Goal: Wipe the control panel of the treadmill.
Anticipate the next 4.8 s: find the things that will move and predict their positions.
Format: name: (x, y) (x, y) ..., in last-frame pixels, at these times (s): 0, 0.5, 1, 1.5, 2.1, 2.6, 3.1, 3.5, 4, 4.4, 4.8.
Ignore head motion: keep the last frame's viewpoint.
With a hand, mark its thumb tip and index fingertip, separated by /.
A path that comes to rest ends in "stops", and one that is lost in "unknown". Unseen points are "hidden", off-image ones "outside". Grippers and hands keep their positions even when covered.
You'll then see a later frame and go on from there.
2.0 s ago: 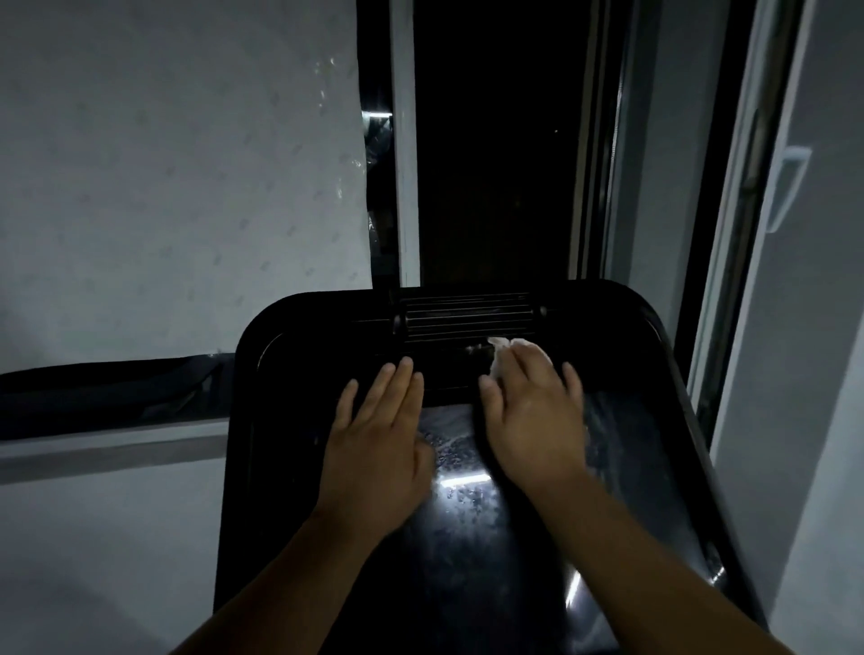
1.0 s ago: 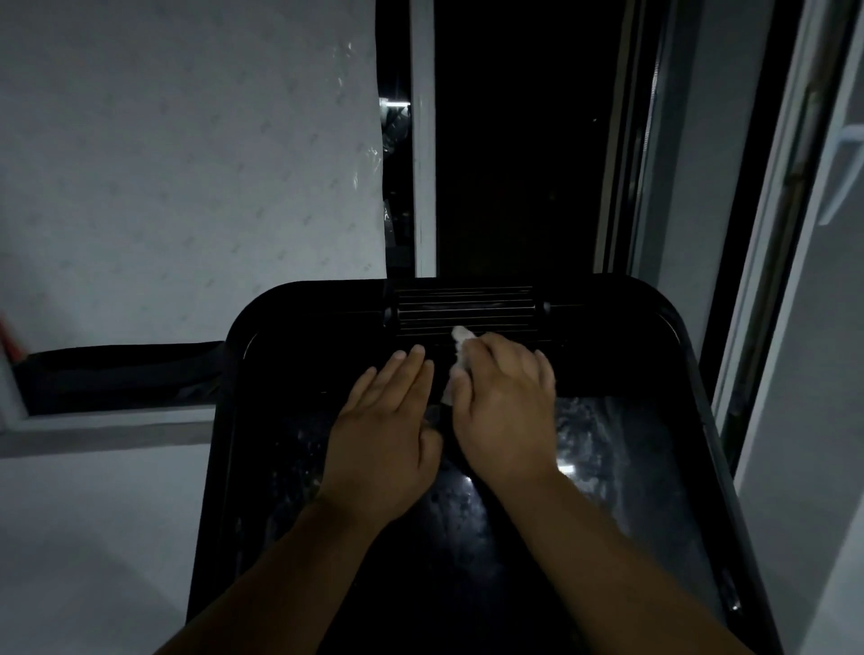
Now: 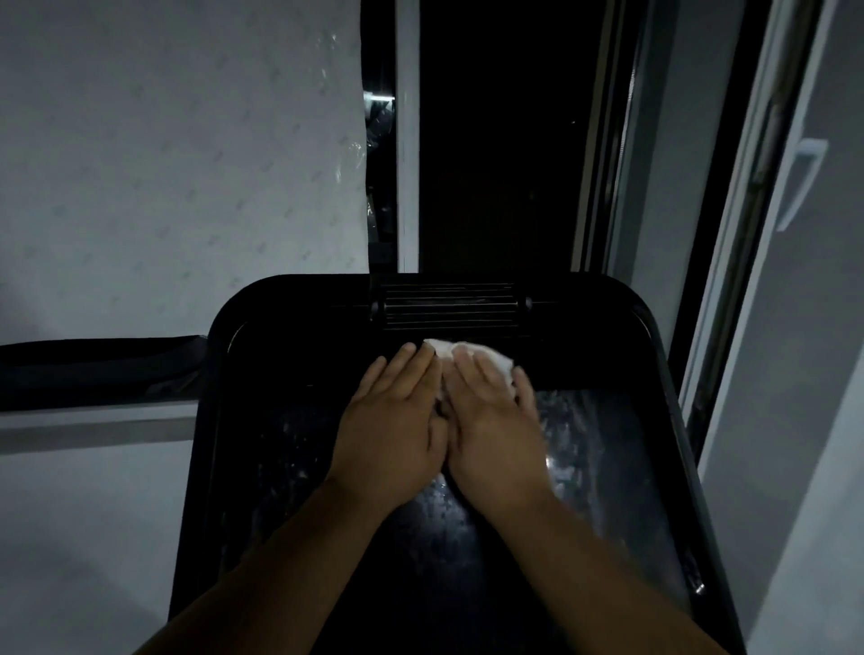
white cleaning wipe: (467, 362) (546, 356) (493, 360) (486, 346) (420, 358) (297, 428) (321, 436) (266, 478) (247, 603) (251, 643) outside
left hand: (431, 411)/(427, 367) (441, 412)/(439, 364) (384, 435)/(389, 390) (385, 432)/(392, 388) (289, 452)/(301, 392) (240, 464)/(231, 396) (204, 549)/(212, 471) (189, 595)/(203, 515) (181, 624)/(197, 539) (175, 654)/(196, 563) outside/(202, 634)
right hand: (452, 405)/(453, 361) (526, 380)/(532, 346) (500, 388)/(482, 367) (443, 382)/(469, 354) (385, 402)/(403, 365) (272, 506)/(281, 444) (284, 508)/(317, 439) (216, 564)/(255, 487) outside/(228, 623) outside/(244, 653) outside

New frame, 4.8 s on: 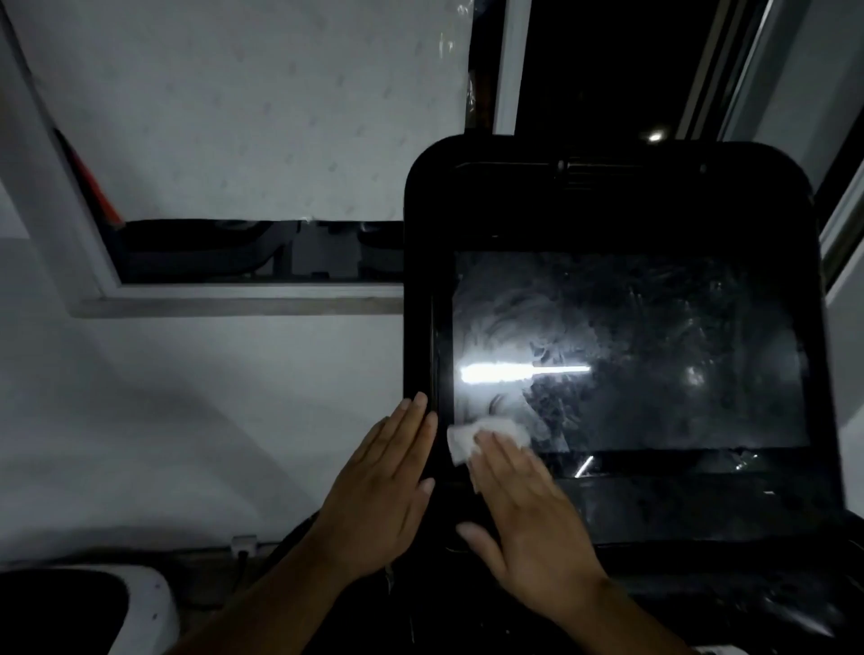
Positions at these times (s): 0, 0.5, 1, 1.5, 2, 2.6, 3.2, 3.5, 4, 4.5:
white cleaning wipe: (487, 439) (463, 513) (460, 383) (517, 371) (513, 429) (550, 285) (553, 279) (549, 306) (621, 297) (580, 454)
left hand: (427, 471)/(428, 412) (426, 513)/(431, 451) (412, 415)/(412, 363) (456, 431)/(462, 378) (461, 424)/(470, 375) (469, 365)/(473, 317) (473, 344)/(469, 295) (479, 343)/(471, 290) (524, 351)/(518, 299) (539, 440)/(540, 384)
right hand: (462, 513)/(478, 448) (428, 614)/(443, 526) (428, 440)/(445, 387) (477, 427)/(505, 370) (486, 510)/(495, 441) (502, 347)/(533, 294) (521, 328)/(538, 284) (525, 361)/(539, 314) (580, 347)/(610, 301) (569, 539)/(569, 464)

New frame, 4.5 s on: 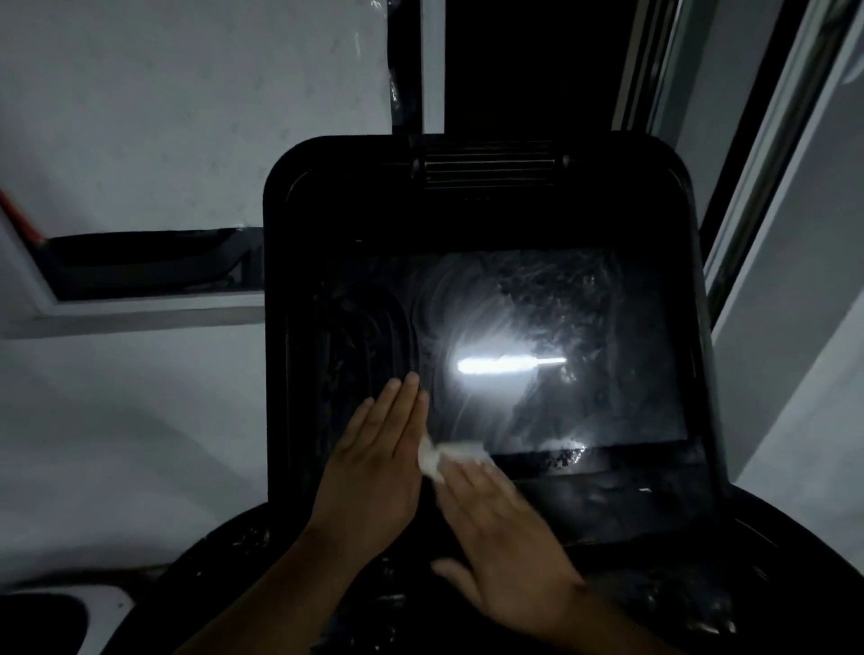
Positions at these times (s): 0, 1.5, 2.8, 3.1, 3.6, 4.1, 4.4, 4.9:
white cleaning wipe: (455, 461) (518, 317) (598, 279) (592, 319) (587, 334) (585, 407) (574, 415) (619, 396)
left hand: (409, 449)/(412, 391) (464, 359)/(459, 311) (516, 332)/(507, 287) (519, 333)/(508, 288) (524, 370)/(523, 316) (521, 391)/(521, 339) (521, 397)/(522, 343) (540, 435)/(536, 385)
right hand: (436, 549)/(444, 471) (488, 361)/(520, 314) (579, 314)/(600, 274) (581, 353)/(593, 316) (553, 384)/(572, 338) (579, 449)/(582, 394) (563, 468)/(564, 408) (590, 436)/(619, 386)

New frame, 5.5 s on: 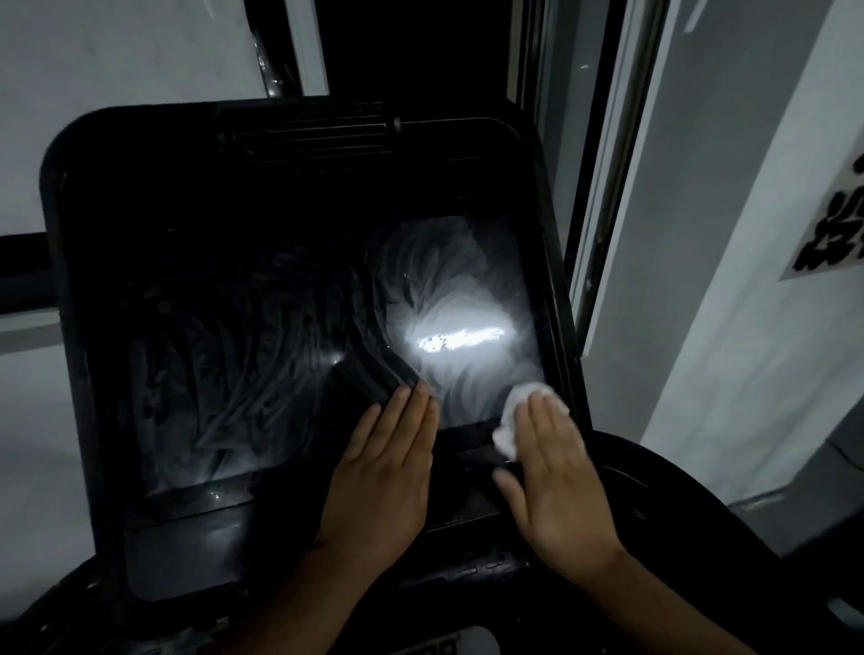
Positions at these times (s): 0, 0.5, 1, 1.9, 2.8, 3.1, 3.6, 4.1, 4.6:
white cleaning wipe: (527, 415) (485, 285) (410, 272) (479, 473) (389, 507) (320, 498) (223, 597) (286, 577) (242, 644)
left hand: (423, 455)/(424, 400) (397, 367)/(389, 311) (377, 333)/(366, 278) (391, 496)/(373, 435) (293, 643)/(289, 563) outside/(188, 583) outside/(158, 595) outside/(162, 605) outside
right hand: (495, 466)/(521, 407) (451, 327)/(484, 279) (391, 329)/(404, 271) (474, 543)/(478, 471) (352, 583)/(369, 506) (287, 579)/(309, 495) outside/(207, 602) (309, 620)/(260, 593) outside/(214, 649)

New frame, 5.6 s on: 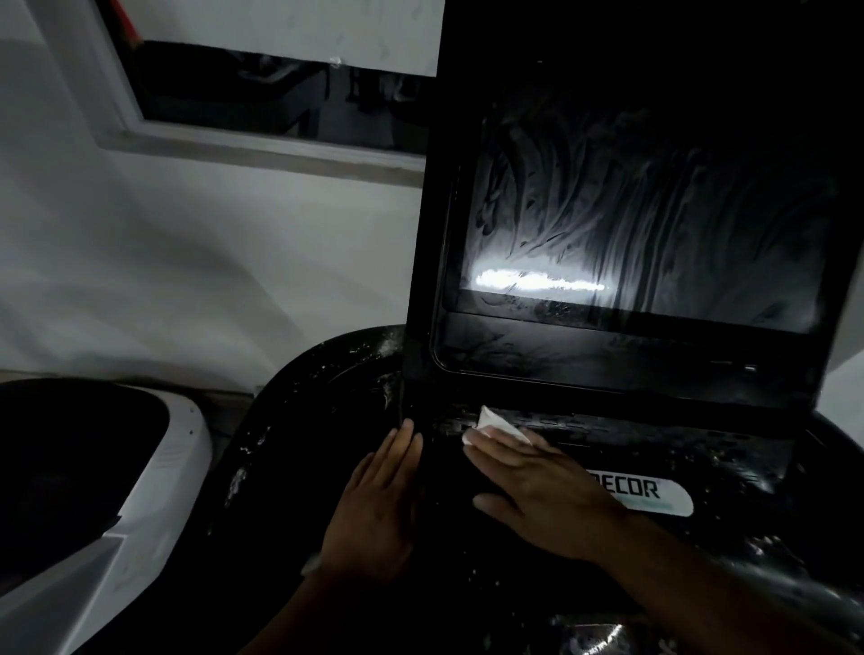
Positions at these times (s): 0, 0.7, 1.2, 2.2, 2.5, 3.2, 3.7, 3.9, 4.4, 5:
white cleaning wipe: (499, 429) (431, 432) (436, 452) (418, 412) (486, 419) (561, 440) (569, 452) (597, 457) (597, 450) (591, 436)
left hand: (428, 523)/(417, 433) (425, 519)/(414, 435) (424, 507)/(414, 436) (419, 502)/(403, 437) (424, 495)/(421, 437) (455, 482)/(452, 442) (496, 486)/(498, 445) (517, 490)/(520, 451) (538, 486)/(543, 449) (549, 478)/(542, 432)
right hand: (472, 494)/(463, 439) (444, 484)/(433, 444) (439, 521)/(439, 488) (410, 486)/(418, 438) (478, 480)/(483, 430) (542, 480)/(531, 428) (540, 491)/(553, 467) (584, 496)/(583, 450) (590, 519)/(577, 442) (585, 509)/(559, 446)

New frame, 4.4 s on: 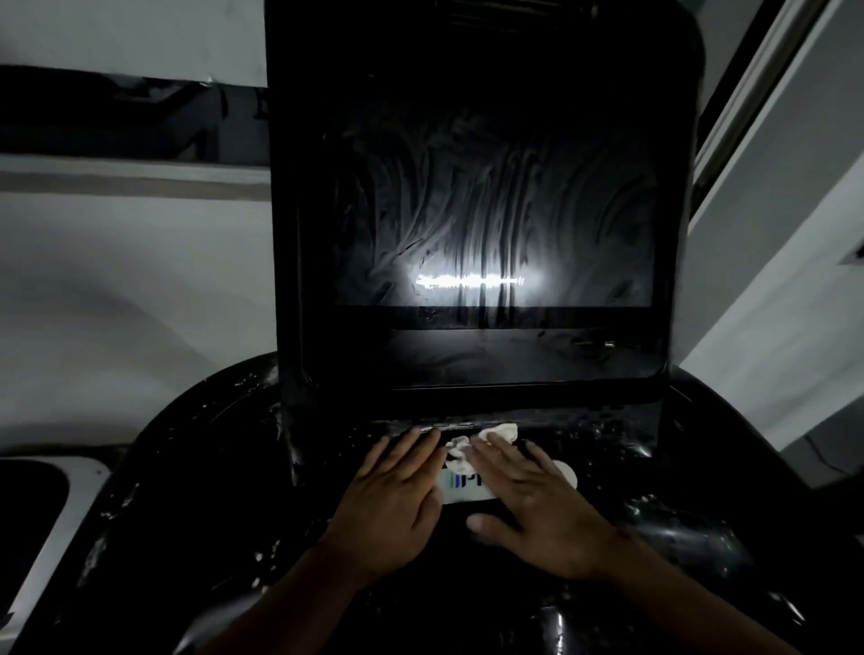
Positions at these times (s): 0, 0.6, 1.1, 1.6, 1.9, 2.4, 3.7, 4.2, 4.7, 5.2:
white cleaning wipe: (479, 446) (477, 432) (518, 429) (639, 440) (659, 450) (618, 447) (655, 489) (664, 513) (627, 511) (684, 522)
left hand: (433, 491)/(439, 451) (443, 480)/(437, 435) (463, 484)/(467, 436) (553, 469)/(560, 421) (557, 474)/(565, 436) (563, 473)/(569, 435) (579, 472)/(580, 434) (604, 501)/(613, 460) (615, 498)/(617, 460) (634, 504)/(632, 459)
right hand: (471, 516)/(465, 439) (471, 506)/(451, 446) (513, 486)/(505, 434) (618, 485)/(611, 436) (654, 499)/(628, 442) (614, 496)/(586, 447) (663, 504)/(638, 479) (674, 528)/(660, 493) (640, 546)/(619, 499) (681, 564)/(675, 508)

